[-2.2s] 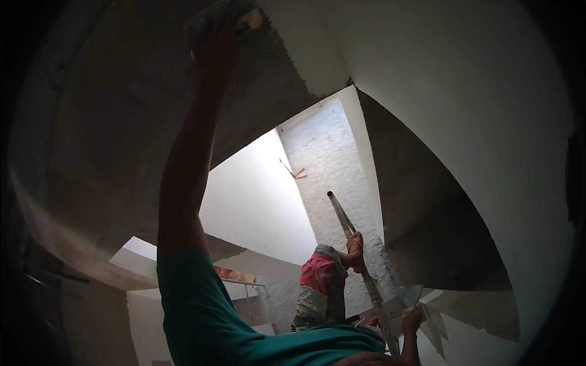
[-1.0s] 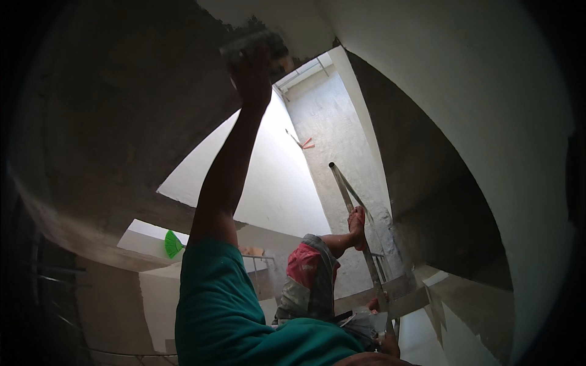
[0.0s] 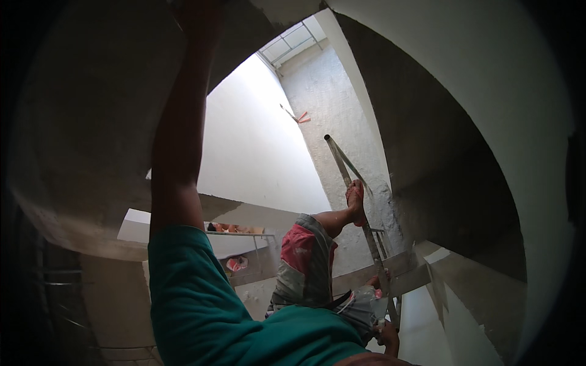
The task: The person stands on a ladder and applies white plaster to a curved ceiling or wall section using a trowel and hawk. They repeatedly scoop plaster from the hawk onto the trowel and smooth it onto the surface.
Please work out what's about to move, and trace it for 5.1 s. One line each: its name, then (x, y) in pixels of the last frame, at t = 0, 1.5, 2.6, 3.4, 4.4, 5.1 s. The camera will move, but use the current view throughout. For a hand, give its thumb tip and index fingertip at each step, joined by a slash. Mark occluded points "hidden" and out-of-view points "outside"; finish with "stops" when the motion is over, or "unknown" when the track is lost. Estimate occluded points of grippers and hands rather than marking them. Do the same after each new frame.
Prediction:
wide plastering scraper with yellow-black grip: (197, 5) (236, 57) (255, 36) (256, 249) (280, 229) (222, 88)
metal putty knife: hidden hidden hidden (423, 269) (372, 213) (392, 226)
left hand: (210, 4)/outside (226, 63)/(231, 39) (257, 43)/(260, 26) (256, 248)/(258, 251) (285, 255)/(288, 240) (226, 130)/(227, 112)
right hand: (374, 327)/(375, 325) (377, 321)/(376, 317) (375, 327)/(376, 324) (414, 291)/(423, 282) (373, 255)/(390, 223) (397, 245)/(402, 229)

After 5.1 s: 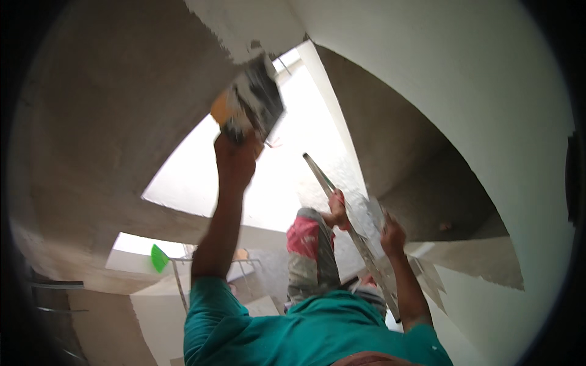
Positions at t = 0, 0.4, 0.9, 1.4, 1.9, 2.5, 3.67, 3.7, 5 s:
wide plastering scraper with yellow-black grip: (249, 101) outside (239, 2) outside (255, 25) outside outside outside outside
metal putty knife: (377, 214) (398, 282) (399, 281) (396, 289) (390, 294) (380, 294) stops
left hand: (253, 131)/(251, 119) (228, 4)/outside (243, 12)/outside outside (262, 32)/(264, 16) outside (224, 7)/outside (217, 2)/outside (228, 3)/outside
right hand: (385, 230)/(386, 214) (395, 297)/(399, 290) (396, 298)/(400, 292) (394, 305)/(399, 298) (386, 310)/(392, 308) (377, 308)/(378, 308) stops

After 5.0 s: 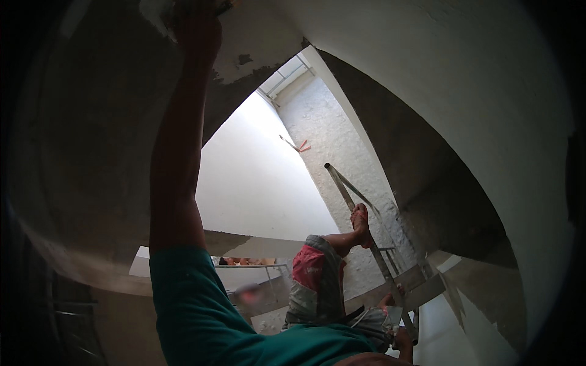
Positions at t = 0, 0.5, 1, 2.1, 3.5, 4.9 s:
wide plastering scraper with yellow-black grip: (199, 9) (220, 17) (211, 17) (192, 4) (197, 8) (203, 13)
left hand: (202, 16)/outside (218, 29)/(223, 3) (212, 24)/outside (197, 4)/outside (207, 3)/outside (216, 11)/outside

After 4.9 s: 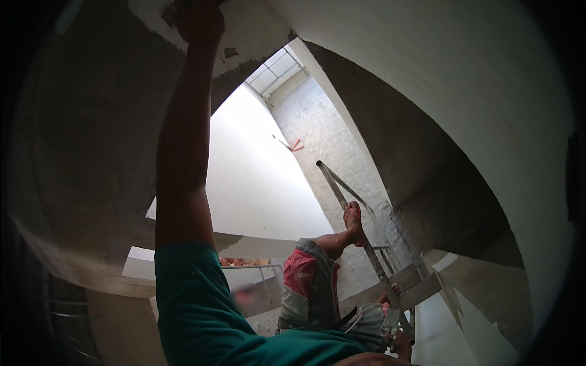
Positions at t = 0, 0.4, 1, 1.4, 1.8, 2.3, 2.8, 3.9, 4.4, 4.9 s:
wide plastering scraper with yellow-black grip: (190, 7) (215, 14) (246, 43) (197, 18) (255, 46) (218, 27) (219, 23) (251, 134) (298, 219) (233, 100)
metal putty knife: hidden (393, 320) (395, 327) (392, 324) (393, 324) (393, 323) (393, 323) (405, 283) (353, 216) (387, 227)
left hand: (203, 5)/outside (224, 14)/outside (251, 52)/(251, 31) (213, 10)/outside (260, 52)/(260, 34) (226, 32)/(223, 8) (228, 18)/outside (263, 155)/(257, 141) (304, 249)/(300, 230) (229, 116)/(233, 85)

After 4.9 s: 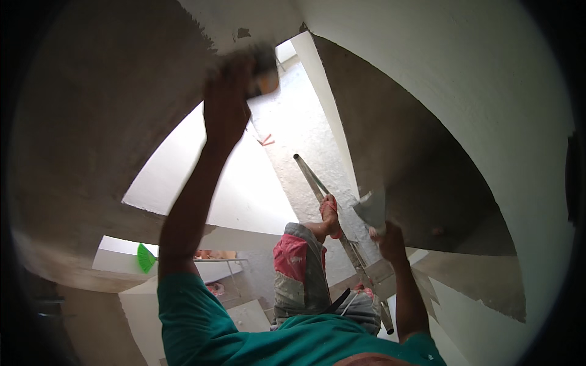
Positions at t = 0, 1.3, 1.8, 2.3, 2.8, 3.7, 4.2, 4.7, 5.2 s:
wide plastering scraper with yellow-black grip: (246, 76) (260, 16) (283, 59) outside (265, 19) (261, 227) (265, 282) (257, 311) (247, 315)
metal putty knife: (373, 211) (380, 275) (384, 277) (385, 278) (387, 281) (405, 275) (409, 272) (380, 295) (344, 312)
left hand: (237, 92)/(251, 62) (268, 17)/outside (286, 64)/(291, 46) outside (267, 24)/(271, 3) (276, 331)/(271, 333) (268, 293)/(266, 292) (256, 310)/(253, 313) (249, 316)/(258, 319)
right hand: (371, 234)/(375, 225) (375, 291)/(381, 285) (378, 293)/(384, 288) (379, 293)/(383, 288) (380, 295)/(386, 289) (398, 294)/(403, 290) (402, 291)/(407, 286) (374, 313)/(386, 304) (343, 332)/(345, 322)

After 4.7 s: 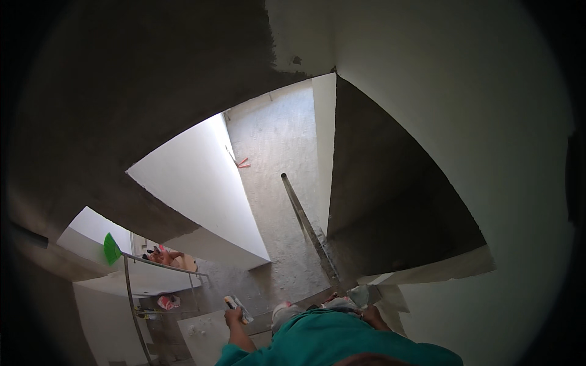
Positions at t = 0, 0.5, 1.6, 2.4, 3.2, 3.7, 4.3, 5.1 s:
wide plastering scraper with yellow-black grip: (239, 309) (226, 314) (256, 350) (216, 346) (205, 317) (200, 330) (199, 332) (200, 336)
metal putty knife: (360, 297) (329, 310) (298, 313) (271, 323) (211, 292) stops
left hand: (239, 307)/(234, 312) (228, 316)/(237, 319) (270, 357)/(260, 352) (222, 354)/(221, 350) (205, 318)/(206, 315) (201, 336)/(199, 332) (198, 337)/(197, 333) (205, 338)/(200, 334)
right hand: (355, 313)/(365, 306) (329, 328)/(329, 320) (309, 327)/(307, 324) (278, 336)/(276, 333) (217, 300)/(219, 297) (218, 295)/(221, 292) stops

